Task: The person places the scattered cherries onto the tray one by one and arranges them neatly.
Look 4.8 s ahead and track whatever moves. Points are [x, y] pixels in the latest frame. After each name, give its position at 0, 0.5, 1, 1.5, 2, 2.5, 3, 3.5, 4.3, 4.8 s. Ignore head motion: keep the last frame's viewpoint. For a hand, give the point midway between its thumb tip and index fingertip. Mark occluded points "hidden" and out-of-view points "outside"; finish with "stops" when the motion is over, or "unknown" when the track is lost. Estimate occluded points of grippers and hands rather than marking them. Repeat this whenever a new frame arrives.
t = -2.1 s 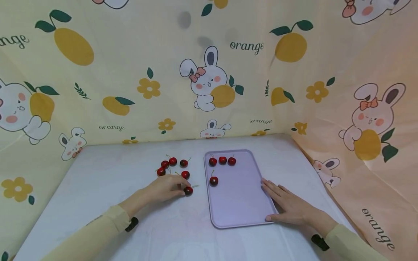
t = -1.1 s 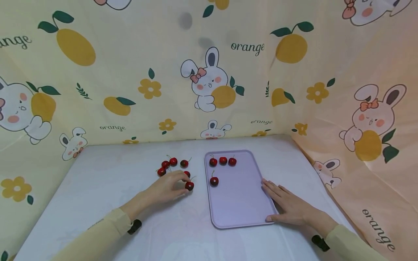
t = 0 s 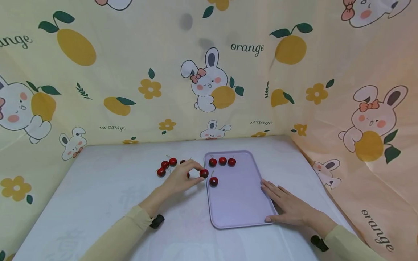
red cherry: [204, 173] [212, 174] [218, 174] [221, 176] [223, 178] stops
left hand: [207, 175] [216, 175] [222, 176] [226, 178] [227, 179] [229, 181] [229, 181] [228, 181] [222, 170] [206, 163]

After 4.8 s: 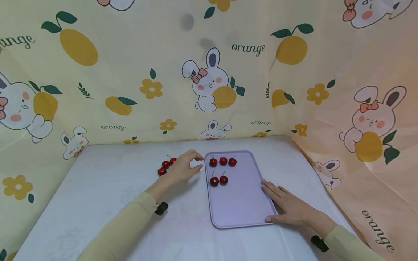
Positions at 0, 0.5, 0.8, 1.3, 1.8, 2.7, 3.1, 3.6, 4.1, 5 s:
red cherry: [184, 163] [184, 163] [184, 163] [184, 164] [185, 163] [188, 161] [191, 161] [198, 160] [206, 160] [225, 166]
left hand: [207, 163] [194, 161] [191, 160] [190, 162] [189, 164] [193, 164] [197, 163] [203, 162] [212, 161] [231, 167]

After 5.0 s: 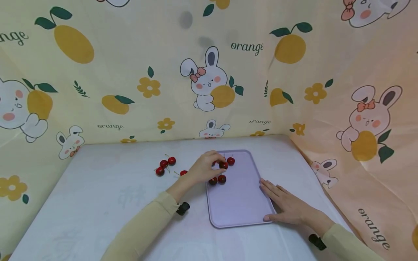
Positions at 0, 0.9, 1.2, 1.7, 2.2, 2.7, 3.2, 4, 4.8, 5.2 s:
red cherry: [223, 165] [232, 174] [233, 176] stops
left hand: [229, 167] [238, 177] [239, 178] [238, 180] [238, 180] [238, 173] [222, 159] [183, 154] [178, 160] [178, 161]

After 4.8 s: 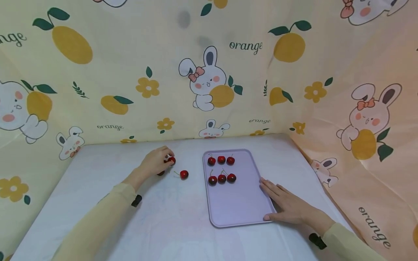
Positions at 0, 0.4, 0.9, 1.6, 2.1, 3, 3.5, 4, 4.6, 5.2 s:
red cherry: [172, 161] [172, 160] [171, 160] [174, 156] [186, 159] [205, 186] [211, 196] [213, 199] stops
left hand: [177, 160] [177, 161] [178, 161] [180, 158] [192, 161] [211, 188] [216, 199] [218, 202] [219, 201] [201, 176]

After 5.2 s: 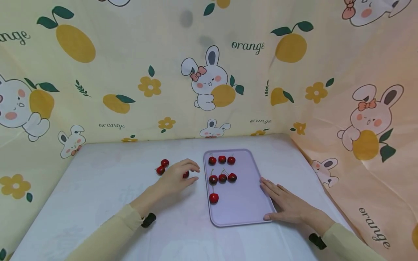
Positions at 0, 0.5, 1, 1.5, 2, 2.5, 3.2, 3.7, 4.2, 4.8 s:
red cherry: [160, 170] [160, 170] [160, 170] [161, 169] [160, 169] [160, 169] [168, 165] [179, 165] [194, 175] [212, 188]
left hand: [202, 175] [176, 165] [164, 166] [167, 170] [167, 171] [167, 170] [175, 166] [187, 167] [201, 177] [219, 190]

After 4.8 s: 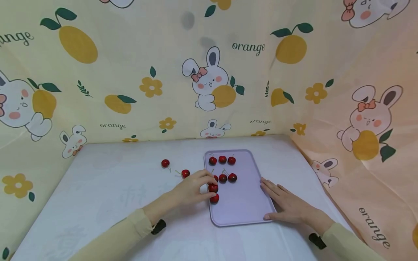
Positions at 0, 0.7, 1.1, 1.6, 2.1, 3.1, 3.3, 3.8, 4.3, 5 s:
red cherry: [213, 188] [223, 195] stops
left hand: [220, 190] [230, 198] [230, 200] [231, 200] [231, 200] [200, 169] [189, 165] [172, 160] [170, 162] [169, 164]

